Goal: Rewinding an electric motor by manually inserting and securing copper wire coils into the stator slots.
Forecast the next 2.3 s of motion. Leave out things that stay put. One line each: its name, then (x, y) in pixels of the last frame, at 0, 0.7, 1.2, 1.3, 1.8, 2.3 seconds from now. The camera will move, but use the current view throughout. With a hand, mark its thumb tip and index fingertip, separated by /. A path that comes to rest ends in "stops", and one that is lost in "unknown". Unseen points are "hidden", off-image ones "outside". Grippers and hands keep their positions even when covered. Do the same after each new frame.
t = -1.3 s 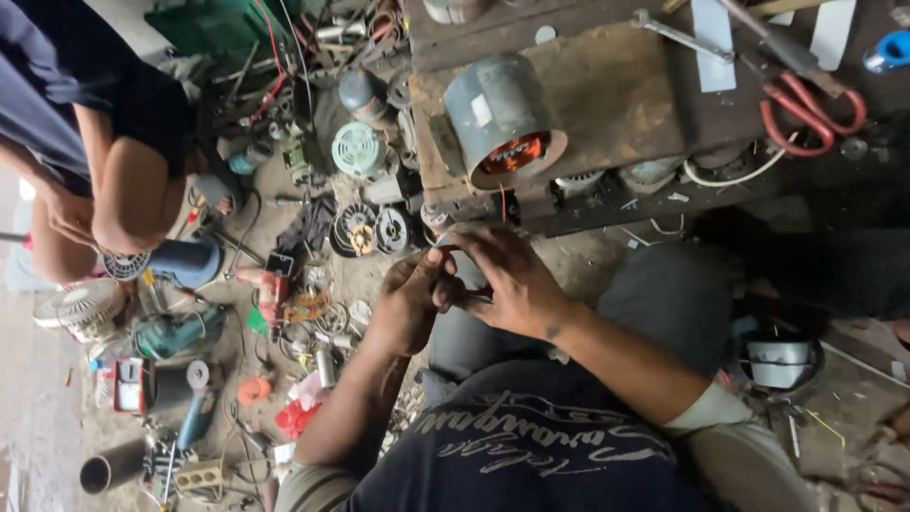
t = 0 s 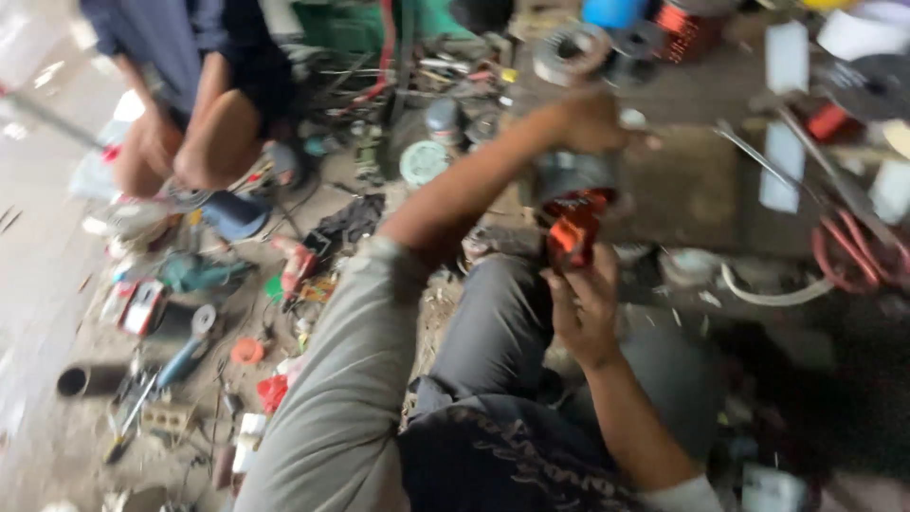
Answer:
cylindrical metal motor stator housing: (576, 174) (559, 164) (559, 164) (559, 164) (546, 175) (548, 179)
copper wire coil: (572, 238) (633, 213) (596, 219) (585, 217) (582, 207) (581, 208)
left hand: (650, 140)/(590, 138) (515, 131)/(516, 115) (563, 273)/(569, 240) (535, 254)/(540, 252) (538, 144)/(539, 145) (529, 168)/(530, 151)
right hand: (554, 278)/(551, 258) (601, 247)/(586, 245) (584, 253)/(589, 256) (583, 252)/(591, 256) (589, 231)/(604, 241) (586, 231)/(596, 227)

